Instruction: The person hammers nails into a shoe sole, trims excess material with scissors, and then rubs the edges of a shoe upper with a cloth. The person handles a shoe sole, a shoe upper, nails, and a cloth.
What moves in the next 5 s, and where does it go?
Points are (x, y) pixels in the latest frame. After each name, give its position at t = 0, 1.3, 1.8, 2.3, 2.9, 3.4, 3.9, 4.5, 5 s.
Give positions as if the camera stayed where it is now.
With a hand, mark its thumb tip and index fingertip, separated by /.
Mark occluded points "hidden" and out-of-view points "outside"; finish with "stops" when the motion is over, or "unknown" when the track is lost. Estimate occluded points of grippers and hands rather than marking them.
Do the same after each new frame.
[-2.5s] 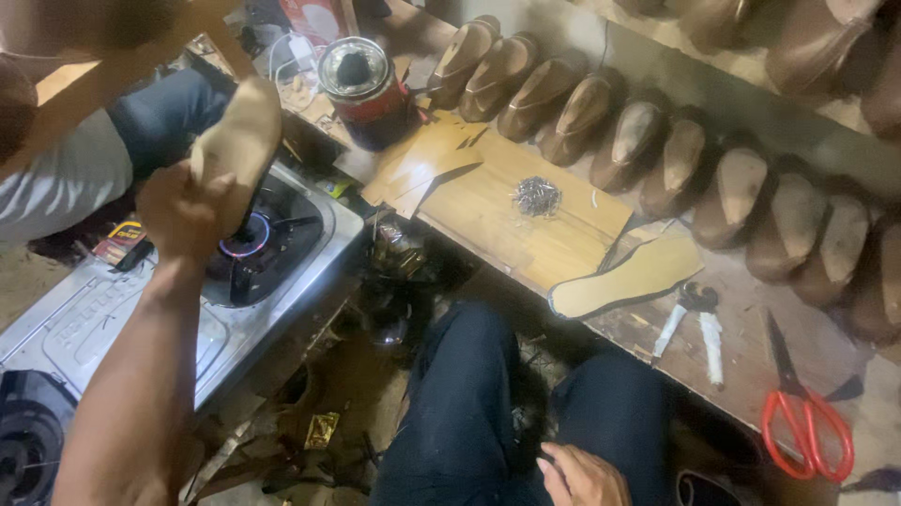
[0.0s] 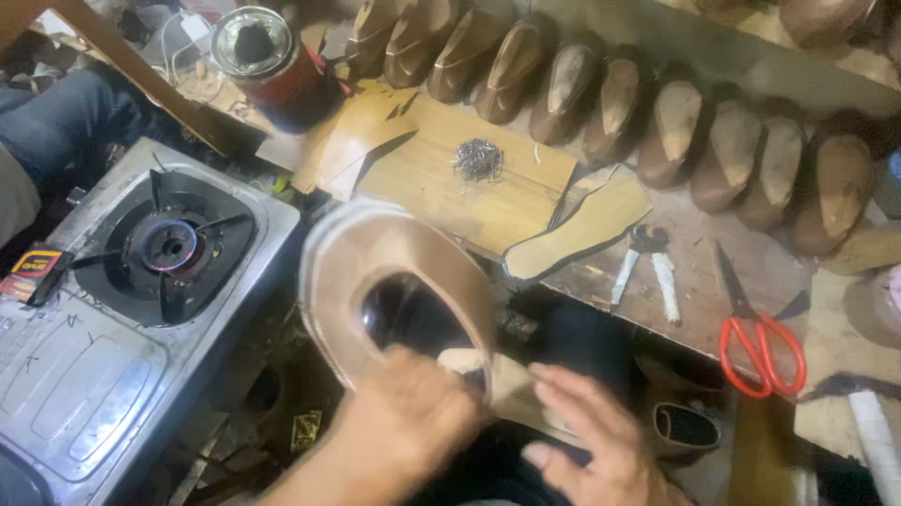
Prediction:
wooden shoe last with insole: (510, 391) (532, 401) (532, 401) (532, 401) (532, 401) (532, 401) (532, 401) (532, 401) (541, 410)
brown leather shoe upper: (398, 288) (507, 380) (511, 357) (480, 345) (466, 377) (451, 385) (491, 408) (548, 402) (543, 388)
brown leather shoe upper: hidden (288, 399) (298, 360) (229, 351) (80, 267) outside hidden hidden hidden
left hand: (454, 431)/(454, 415) (342, 413)/(334, 417) (306, 377)/(293, 364) (46, 397)/(87, 352) unknown
right hand: (533, 448)/(538, 389) (595, 391)/(608, 380) (606, 358)/(620, 353) (585, 343)/(596, 336) (579, 360)/(586, 347) (576, 436)/(561, 408) (608, 466)/(616, 425) (652, 464)/(665, 427) (640, 449)/(652, 419)

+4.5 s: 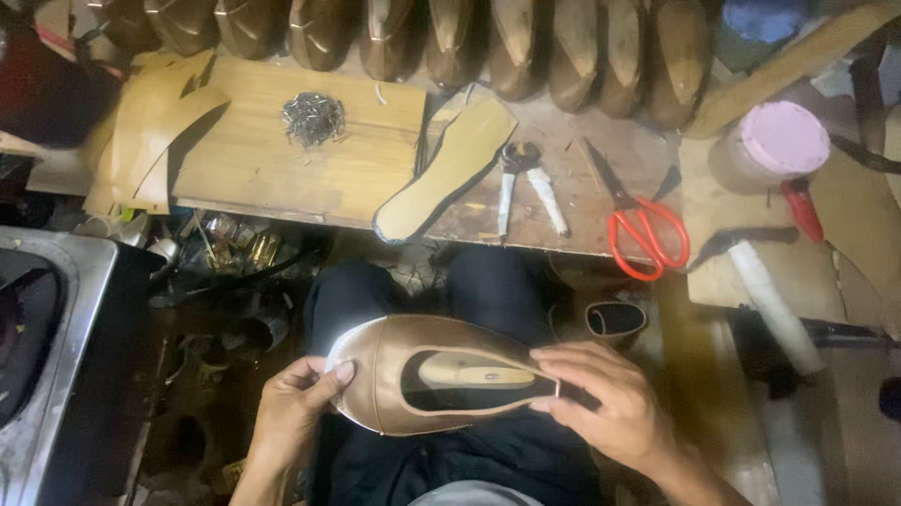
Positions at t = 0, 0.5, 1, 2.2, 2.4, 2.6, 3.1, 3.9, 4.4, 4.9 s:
wooden shoe last with insole: (472, 372) (459, 367) (456, 366) (459, 408) (460, 417) (460, 418) (462, 421) (475, 423) (477, 428) (479, 393)
brown leather shoe upper: (429, 374) (426, 357) (414, 360) (430, 400) (434, 402) (435, 397) (432, 388) (433, 389) (426, 391) (411, 387)
left hand: (346, 366)/(349, 371) (353, 355)/(351, 361) (346, 352)/(345, 357) (341, 399)/(339, 406) (342, 397)/(338, 407) (342, 400)/(340, 407) (330, 403)/(326, 408) (339, 406)/(333, 412) (335, 403)/(332, 413) (322, 407)/(325, 415)
right hand: (540, 404)/(543, 362) (533, 388)/(539, 352) (528, 392)/(532, 360) (545, 441)/(540, 396) (552, 452)/(545, 406) (559, 448)/(548, 405) (545, 439)/(532, 390) (554, 439)/(545, 396) (548, 439)/(541, 393) (542, 383)/(536, 351)

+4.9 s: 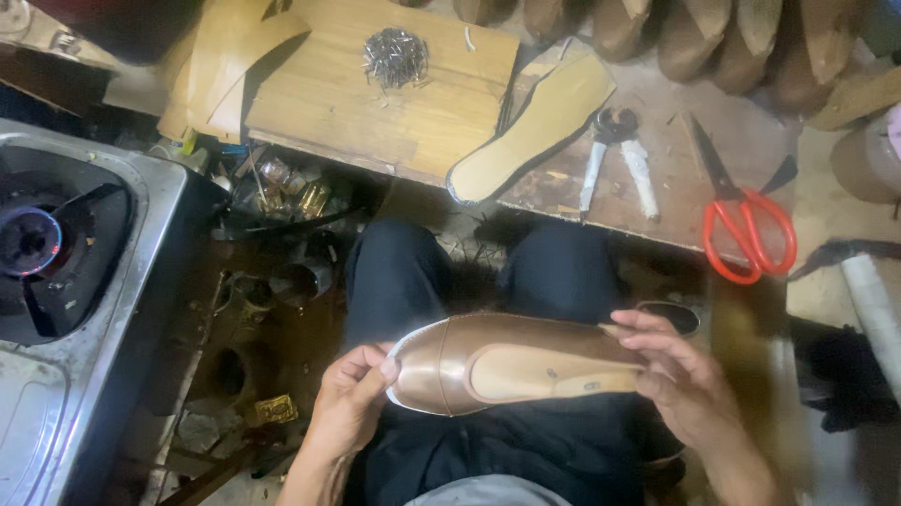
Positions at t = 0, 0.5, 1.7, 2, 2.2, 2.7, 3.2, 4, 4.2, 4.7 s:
wooden shoe last with insole: (535, 374) (589, 328) (475, 413) (457, 416) (455, 412) (537, 432) (552, 472) (530, 453) (520, 447) hidden
brown leather shoe upper: (486, 358) (534, 343) (507, 415) (489, 414) (485, 411) (570, 431) (586, 470) outside (598, 498) (544, 416)
pincers with white-wrapped handles: (617, 157) (617, 157) (612, 148) (618, 153) (711, 124) outside (632, 465) (664, 475) (662, 470) (599, 407)
left hand: (388, 364)/(390, 373) (448, 379)/(455, 386) (478, 382)/(477, 344) (462, 379)/(460, 339) (456, 374)/(454, 337) (542, 400)/(537, 357) (596, 484)/(589, 427) outside/(623, 466) outside/(609, 449) (551, 433)/(550, 383)
right hand: (636, 377)/(630, 341) (500, 416)/(508, 388) (572, 192)/(597, 156) (609, 174)/(618, 111) (739, 192)/(782, 119) outside outside outside outside (599, 462)/(603, 448)

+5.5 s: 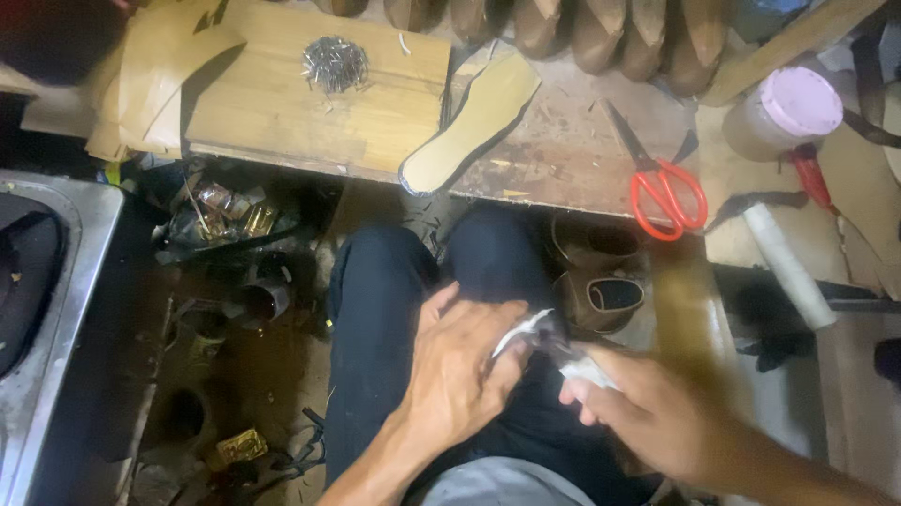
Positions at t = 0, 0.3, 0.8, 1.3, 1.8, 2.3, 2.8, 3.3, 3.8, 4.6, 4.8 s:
wooden shoe last with insole: hidden hidden hidden hidden hidden (480, 382) (478, 384) (485, 370) (475, 382) (464, 382) (452, 375)
brown leather shoe upper: (512, 337) (525, 344) (537, 362) (506, 337) (501, 338) (480, 379) (477, 381) (488, 359) (476, 377) (466, 371) (453, 365)
pincers with white-wrapped handles: (574, 363) (598, 385) (612, 378) (553, 362) (537, 367) (525, 388) (523, 385) (522, 350) (519, 379) (487, 345) (473, 340)
left hand: (515, 343)/(517, 307) (524, 361)/(528, 320) (535, 377)/(544, 333) (497, 352)/(507, 301) (489, 351)/(499, 308) (480, 337)/(494, 317) (477, 345)/(494, 314) (475, 326)/(488, 293) (475, 326)/(484, 318) (447, 343)/(459, 293) (431, 339)/(443, 287)
right hand: (577, 389)/(569, 388) (609, 411)/(589, 394) (605, 402)/(615, 412) (551, 379)/(554, 373) (539, 382)/(552, 381) (532, 393)/(543, 390) (522, 387)/(533, 384) (521, 367)/(530, 365) (525, 387)/(535, 382) (490, 358)/(501, 364) (482, 354)/(493, 347)

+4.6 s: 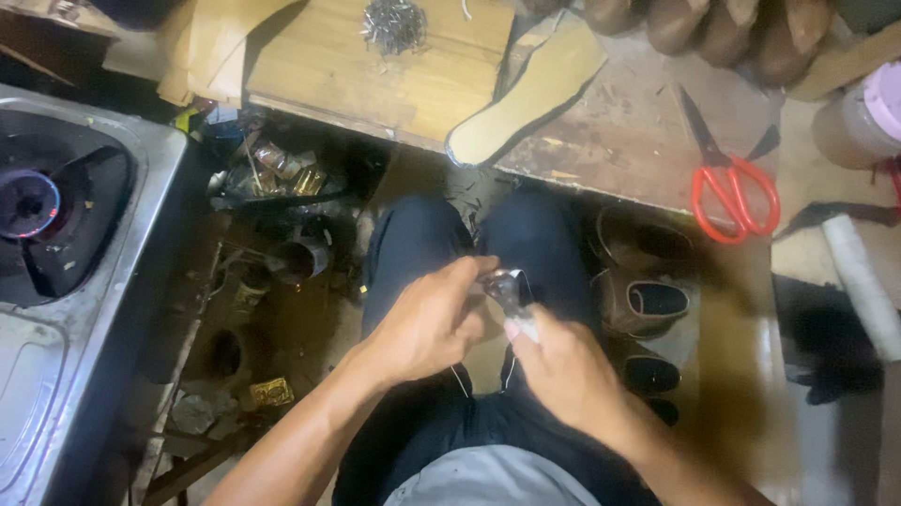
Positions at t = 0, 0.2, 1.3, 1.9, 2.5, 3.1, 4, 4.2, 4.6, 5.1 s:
wooden shoe last with insole: (486, 351) (474, 343) (453, 333) (523, 298) (488, 408) (486, 417) (543, 255) (487, 249) (494, 252) (485, 266)
brown leather shoe upper: (490, 340) (477, 333) (456, 326) (498, 323) (483, 353) (482, 361) (556, 251) (494, 248) (502, 250) (485, 263)
pincers with white-wrapped handles: (515, 315) (501, 306) (545, 422) (562, 449) (562, 449) (562, 449) (529, 412) (527, 407) (661, 359) (599, 262)
left hand: (473, 310)/(492, 261) (458, 304)/(476, 254) (437, 299)/(438, 254) (357, 252)/(353, 187) (435, 359)/(458, 329) (423, 362)/(428, 365) (531, 326)/(503, 262) (540, 293)/(536, 235) (537, 289)/(533, 246) (533, 296)/(526, 263)
right hand: (516, 333)/(527, 342) (508, 327)/(520, 323) (546, 424)/(555, 406) (605, 376)/(574, 337) (550, 373)/(538, 346) (550, 362)/(549, 357) (537, 433)/(548, 391) (547, 435)/(558, 408) (606, 368)/(599, 331) (593, 277)/(576, 277)

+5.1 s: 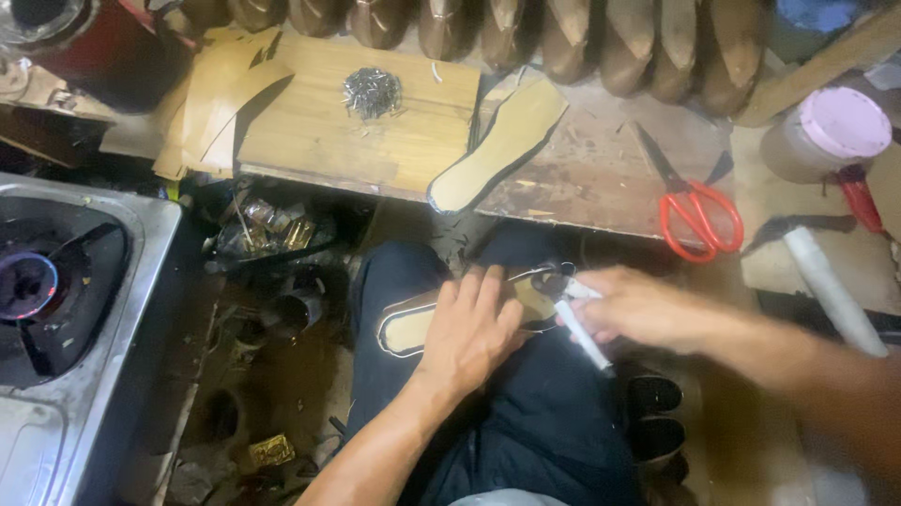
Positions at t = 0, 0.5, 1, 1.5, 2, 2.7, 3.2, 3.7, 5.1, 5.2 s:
wooden shoe last with insole: (472, 312) (454, 294) (473, 290) (478, 294) (478, 297) (478, 313) (476, 309) (476, 330) (459, 322) (460, 323)
brown leather shoe upper: (472, 309) (454, 291) (475, 287) (486, 289) (482, 293) (494, 320) (478, 324) (482, 349) (448, 313) (448, 312)
pincers with white-wrapped handles: (574, 302) (532, 277) (552, 283) (567, 288) (659, 290) (649, 358) (463, 421) (466, 462) (429, 405) (449, 413)
left hand: (520, 336)/(509, 307) (502, 304)/(497, 279) (523, 314)/(516, 285) (527, 317)/(519, 284) (526, 319)/(513, 291) (570, 313)/(559, 283) (413, 378)/(402, 339) (414, 429)/(414, 400) (394, 374)/(393, 325) (391, 378)/(394, 324)
right hand: (572, 314)/(558, 314) (531, 298)/(529, 277) (566, 312)/(569, 302) (564, 307)/(560, 311) (630, 291)/(612, 293) (617, 362)/(608, 323) (467, 428)/(451, 415) (472, 472)/(466, 420) (432, 399)/(445, 397) (450, 417)/(454, 410)

